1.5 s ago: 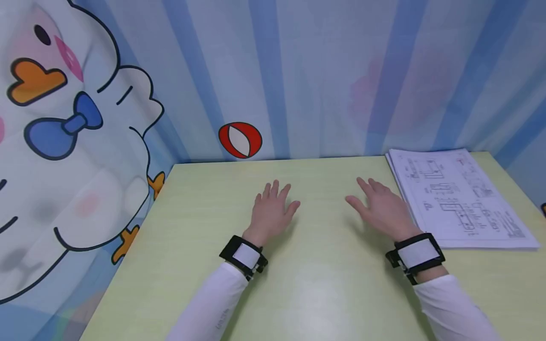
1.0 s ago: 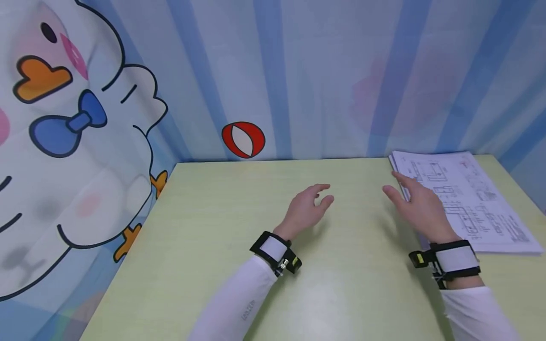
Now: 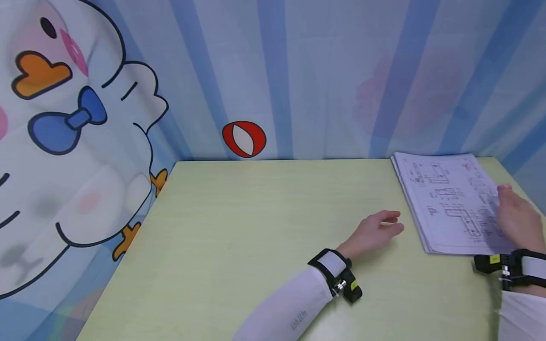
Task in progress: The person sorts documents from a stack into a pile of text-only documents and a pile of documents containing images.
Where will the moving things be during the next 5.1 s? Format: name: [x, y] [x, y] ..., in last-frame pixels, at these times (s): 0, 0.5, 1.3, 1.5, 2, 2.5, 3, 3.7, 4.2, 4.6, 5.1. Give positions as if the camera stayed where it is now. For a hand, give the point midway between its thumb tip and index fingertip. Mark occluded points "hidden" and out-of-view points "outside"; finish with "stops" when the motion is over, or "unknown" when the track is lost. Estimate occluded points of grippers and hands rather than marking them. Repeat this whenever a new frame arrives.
technical drawing sheet: [461, 202] [461, 202] [453, 197] [453, 198] [451, 197] [443, 195] [444, 196] [424, 195] [397, 187] [366, 167] [309, 173]
left hand: [393, 216] [412, 219] [413, 215] [411, 215] [409, 213] [398, 203] [397, 204] [388, 206] [355, 199] [320, 186] [270, 191]
right hand: [490, 188] [487, 200] [463, 200] [460, 200] [461, 200] [457, 198] [451, 197] [436, 193] [412, 185] [386, 181] [334, 187]

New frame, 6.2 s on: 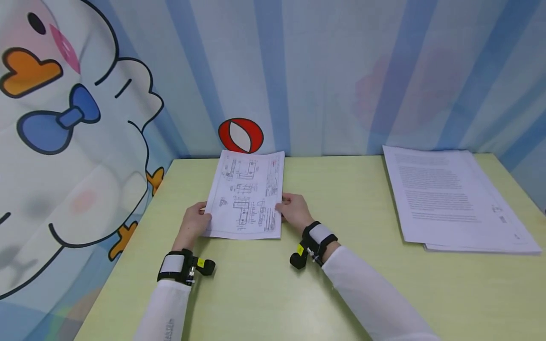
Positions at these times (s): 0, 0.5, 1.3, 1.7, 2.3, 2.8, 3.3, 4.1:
text-only sheet: [445, 196] [445, 196] [445, 196] [445, 196] [445, 196] [445, 196] [442, 194] [401, 168]
left hand: [213, 206] [212, 208] [241, 189] [294, 195] [361, 208] [389, 210] [402, 212] [352, 195]
right hand: [277, 197] [275, 196] [301, 190] [363, 179] [440, 186] [449, 195] [457, 189] [426, 178]

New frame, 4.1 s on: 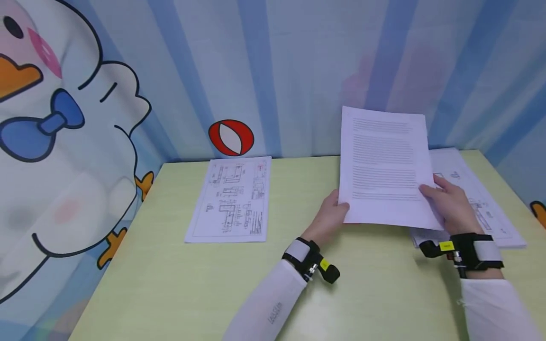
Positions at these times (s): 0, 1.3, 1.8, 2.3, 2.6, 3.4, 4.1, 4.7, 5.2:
text-only sheet: [388, 168] [330, 194] stops
technical drawing sheet: [467, 192] [467, 192] [467, 192] [467, 192] [467, 192] [467, 192] [441, 194] [441, 194] [431, 191]
left hand: [343, 195] [290, 212] [288, 208] [330, 209] [362, 213] [400, 216] [400, 218] [397, 213] [398, 213]
right hand: [415, 177] [357, 193] [365, 189] [411, 173] [426, 177] [468, 194] [460, 195] [457, 192] [448, 191]

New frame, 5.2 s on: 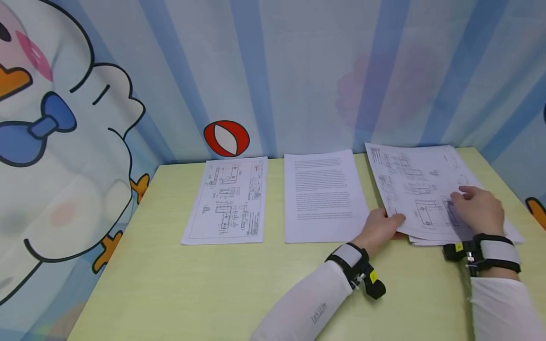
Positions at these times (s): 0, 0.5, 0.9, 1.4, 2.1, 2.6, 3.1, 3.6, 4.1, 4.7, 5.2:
technical drawing sheet: [426, 191] [412, 187] [392, 170] [340, 164] [274, 176] [242, 185] [230, 199] stops
left hand: [395, 212] [379, 207] [358, 199] [300, 190] [239, 190] [210, 197] [198, 208] [197, 211] [196, 210] [236, 190] [298, 192]
right hand: [445, 189] [426, 183] [416, 174] [367, 172] [306, 181] [274, 189] [264, 194] [255, 192] [257, 190] [302, 174] [367, 169]

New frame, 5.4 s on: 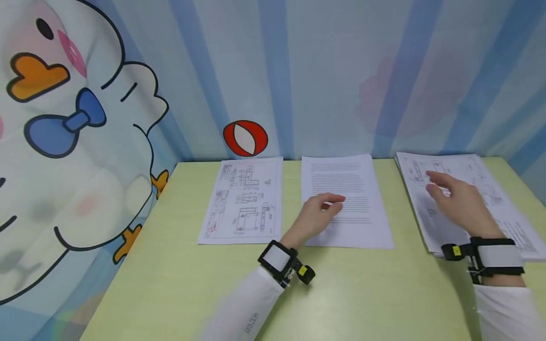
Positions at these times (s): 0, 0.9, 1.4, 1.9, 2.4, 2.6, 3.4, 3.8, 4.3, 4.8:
technical drawing sheet: [465, 204] [465, 204] [461, 203] [451, 201] [443, 199] [437, 194] [373, 160] [330, 162] [278, 174] [247, 194]
left hand: [337, 200] [412, 219] [413, 219] [411, 220] [398, 214] [392, 209] [320, 183] [285, 182] [241, 190] [216, 205]
right hand: [415, 177] [485, 203] [481, 205] [473, 202] [466, 199] [460, 194] [393, 172] [355, 173] [305, 184] [282, 194]

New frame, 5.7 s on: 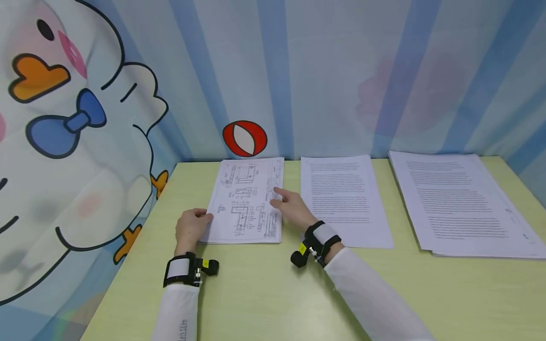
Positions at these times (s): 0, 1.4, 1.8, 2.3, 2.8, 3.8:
text-only sheet: [455, 202] [455, 202] [455, 202] [455, 202] [454, 201] [415, 168]
left hand: [213, 210] [310, 194] [358, 204] [393, 214] [409, 219] [370, 192]
right hand: [272, 192] [352, 176] [424, 180] [468, 193] [469, 197] [443, 182]

